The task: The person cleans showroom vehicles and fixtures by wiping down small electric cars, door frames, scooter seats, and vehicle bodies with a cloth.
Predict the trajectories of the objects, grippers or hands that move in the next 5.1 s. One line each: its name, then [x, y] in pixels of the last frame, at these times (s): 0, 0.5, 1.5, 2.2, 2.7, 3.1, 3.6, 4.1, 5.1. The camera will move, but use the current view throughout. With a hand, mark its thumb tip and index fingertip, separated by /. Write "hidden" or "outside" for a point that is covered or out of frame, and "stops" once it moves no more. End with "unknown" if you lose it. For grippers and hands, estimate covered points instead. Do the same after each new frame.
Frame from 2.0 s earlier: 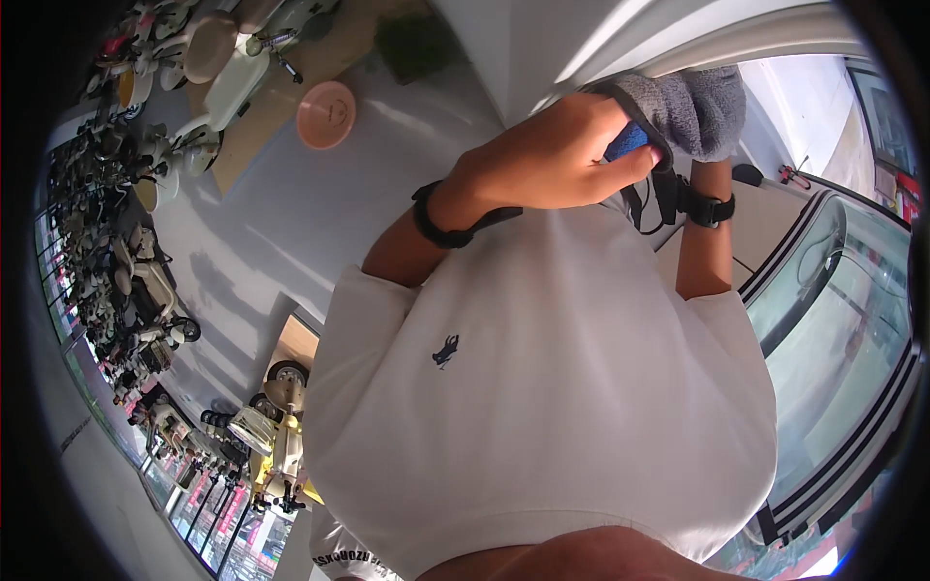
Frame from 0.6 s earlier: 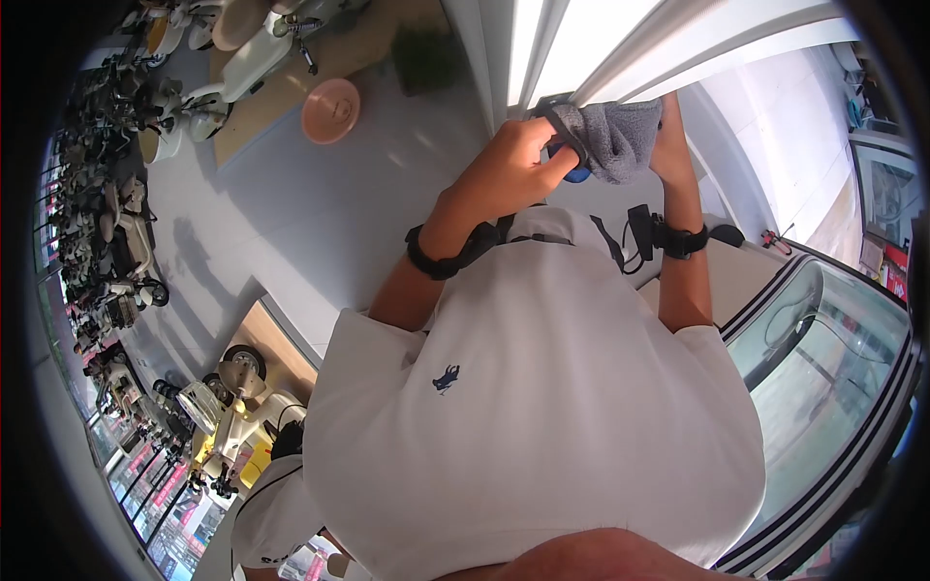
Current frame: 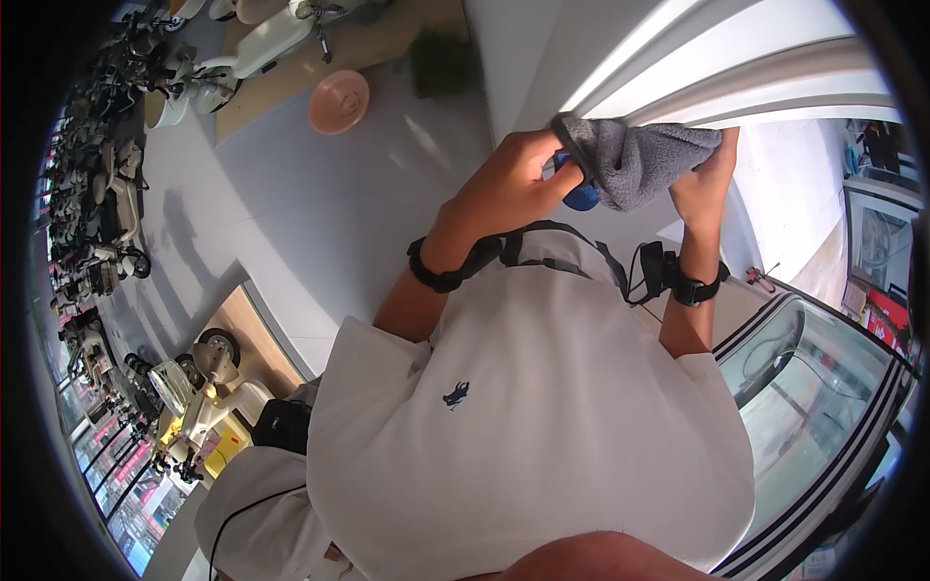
gray and blue cleaning cloth: [628, 160] [636, 165] [588, 152] [628, 142] [639, 140] [616, 25] outside outside outside
left hand: [586, 166]/[597, 150] [559, 177]/[570, 171] [524, 137]/[534, 136] [553, 105]/[527, 83] [629, 150]/[632, 109] [590, 68]/[590, 37] outside [329, 19]/[330, 22] [320, 3]/[312, 5]
right hand: [655, 141]/[711, 96] [657, 156]/[689, 103] [625, 143]/[642, 84] [668, 138]/[706, 88] [618, 155]/[610, 123] [571, 44]/outside outside outside outside

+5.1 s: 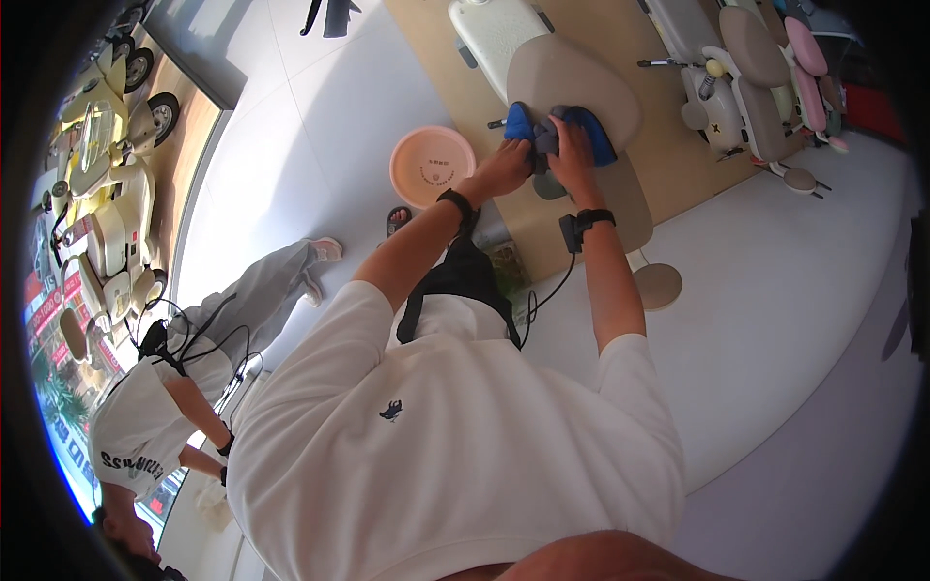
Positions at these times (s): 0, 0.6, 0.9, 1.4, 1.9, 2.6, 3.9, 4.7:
gray and blue cleaning cloth: [548, 134] [550, 117] [552, 132] [541, 122] [539, 157] [557, 187] [612, 277] [628, 266]
left hand: [527, 164]/[527, 152] [518, 164]/[522, 150] [524, 160]/[528, 142] [524, 132]/[533, 111] [533, 159]/[543, 148] [521, 193]/[543, 168] [613, 269]/[606, 271] [636, 288]/[637, 247]
right hand: [552, 147]/[557, 116] [517, 112]/[515, 81] [556, 143]/[580, 121] [566, 133]/[600, 132] [562, 167]/[582, 165] [573, 200]/[605, 193] [623, 273]/[646, 290] [639, 279]/[629, 263]

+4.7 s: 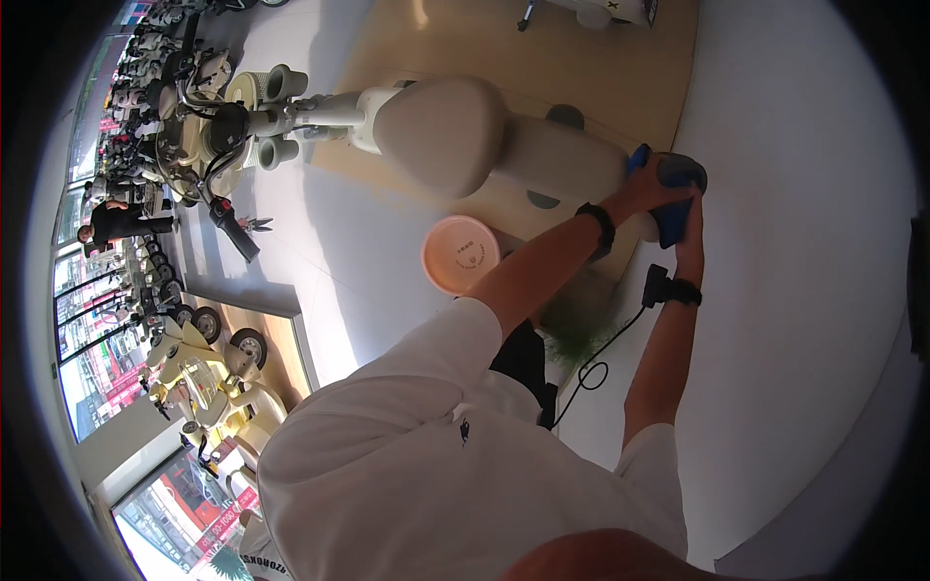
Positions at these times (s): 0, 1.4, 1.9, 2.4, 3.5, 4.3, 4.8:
gray and blue cleaning cloth: [673, 186] [671, 223] [671, 200] [620, 199] [486, 129] [462, 133] [469, 128]
left hand: [692, 200]/[665, 159] [679, 205]/[655, 206] [669, 209]/[676, 176] [564, 187]/[565, 170] [473, 187]/[453, 170] [459, 198]/[444, 181] [472, 171]/[455, 148]
right hand: [696, 188]/[676, 182] [696, 212]/[685, 202] [685, 192]/[698, 179] [637, 187]/[644, 165] [457, 137]/[450, 112] [440, 156]/[427, 137] [467, 128]/[464, 106]

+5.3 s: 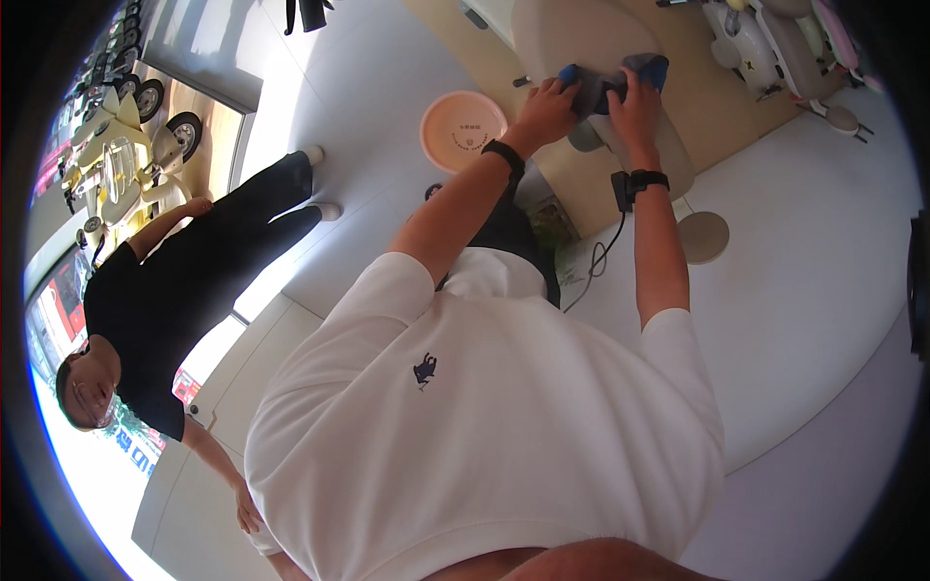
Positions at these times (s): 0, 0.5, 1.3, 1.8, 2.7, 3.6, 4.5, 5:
gray and blue cleaning cloth: [606, 86] [582, 98] [583, 117] [578, 166] [549, 514] [563, 458] [473, 424] [460, 412]
left hand: [573, 113]/[578, 82] [543, 117]/[546, 89] [561, 128]/[560, 107] [567, 164]/[572, 155] [537, 486]/[564, 497] [555, 441]/[586, 443] [476, 423]/[478, 409] [472, 401]/[480, 392]
right hand: [609, 90]/[619, 69] [560, 117]/[563, 93] [592, 120]/[621, 115] [581, 163]/[603, 156] [535, 505]/[537, 531] [541, 456]/[548, 478] [456, 421]/[457, 438] [446, 420]/[442, 435]

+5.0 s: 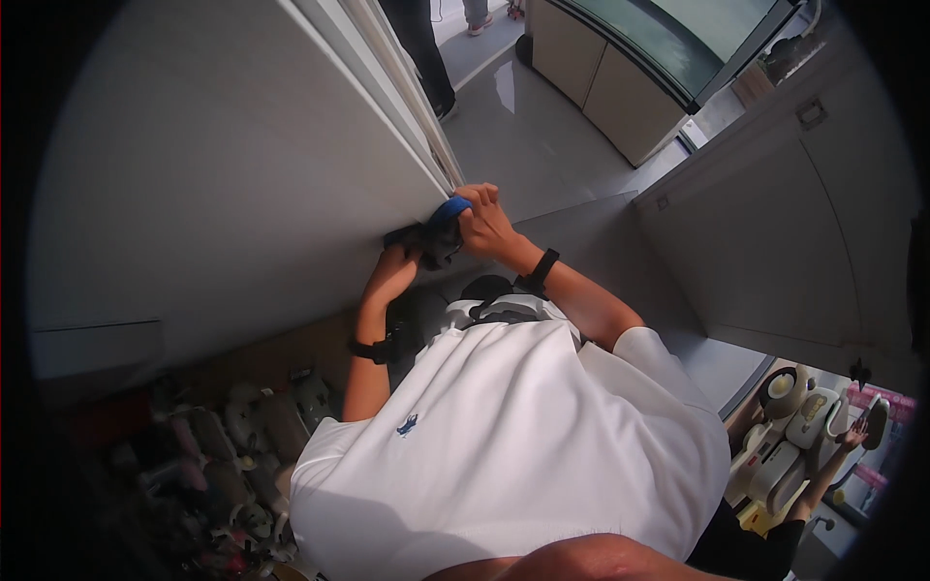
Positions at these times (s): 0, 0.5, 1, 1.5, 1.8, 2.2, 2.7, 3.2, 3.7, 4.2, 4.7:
gray and blue cleaning cloth: [434, 235] [444, 239] [433, 214] [394, 227] [454, 240] [396, 210] [282, 104] [175, 141] [126, 189] [135, 167] [135, 160]
left hand: [420, 245]/[416, 246] [465, 270]/[469, 263] [476, 255]/[469, 222] [424, 207]/[406, 224] [462, 234]/[451, 262] [397, 203]/[394, 220] [276, 89]/[269, 93] [179, 153]/[154, 153] [131, 196]/[118, 184] [129, 177]/[129, 182] [136, 155]/[122, 155]
right hand: [456, 225]/[460, 207] [444, 218]/[443, 213] [428, 182]/[422, 166] [409, 190]/[383, 198] [463, 207]/[444, 221] [394, 184]/[381, 192] [290, 100]/[286, 104] [187, 118]/[179, 118] [133, 187]/[118, 183] [130, 171]/[126, 164] [141, 138]/[138, 133]

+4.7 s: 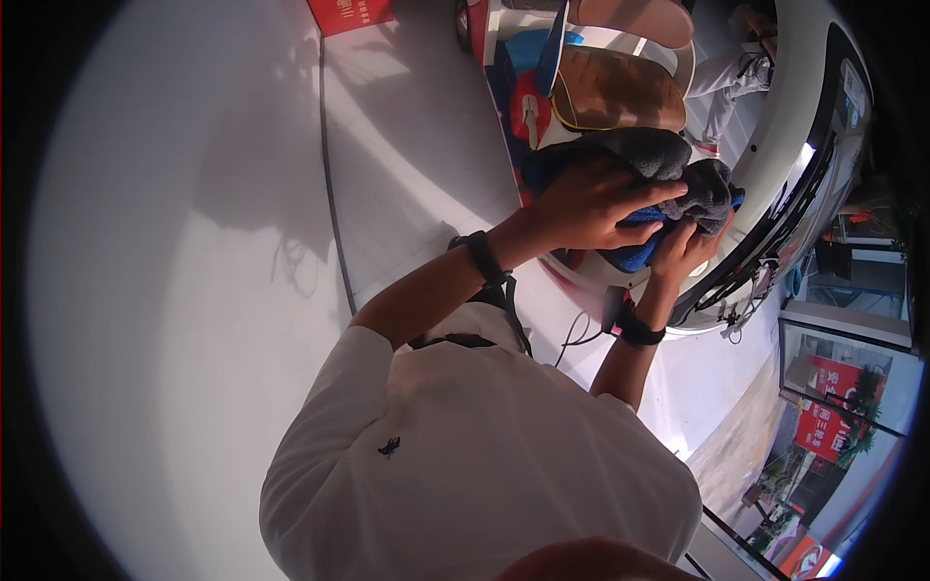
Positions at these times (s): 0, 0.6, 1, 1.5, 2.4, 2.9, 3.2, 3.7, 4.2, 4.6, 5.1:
gray and blue cleaning cloth: [647, 180] [665, 241] [608, 278] [562, 144] [619, 18] [581, 16] outside outside outside outside outside
left hand: [656, 221]/[688, 186] [617, 261]/[663, 261] [540, 274]/[580, 283] [524, 140]/[566, 132] [606, 31]/[610, 16] [551, 15]/[563, 12] outside outside outside outside outside
right hand: [690, 212]/[710, 187] [680, 229]/[715, 232] [585, 249]/[629, 291] [580, 145]/[606, 146] [631, 8]/[642, 5] [571, 16]/[582, 7] outside outside outside outside outside

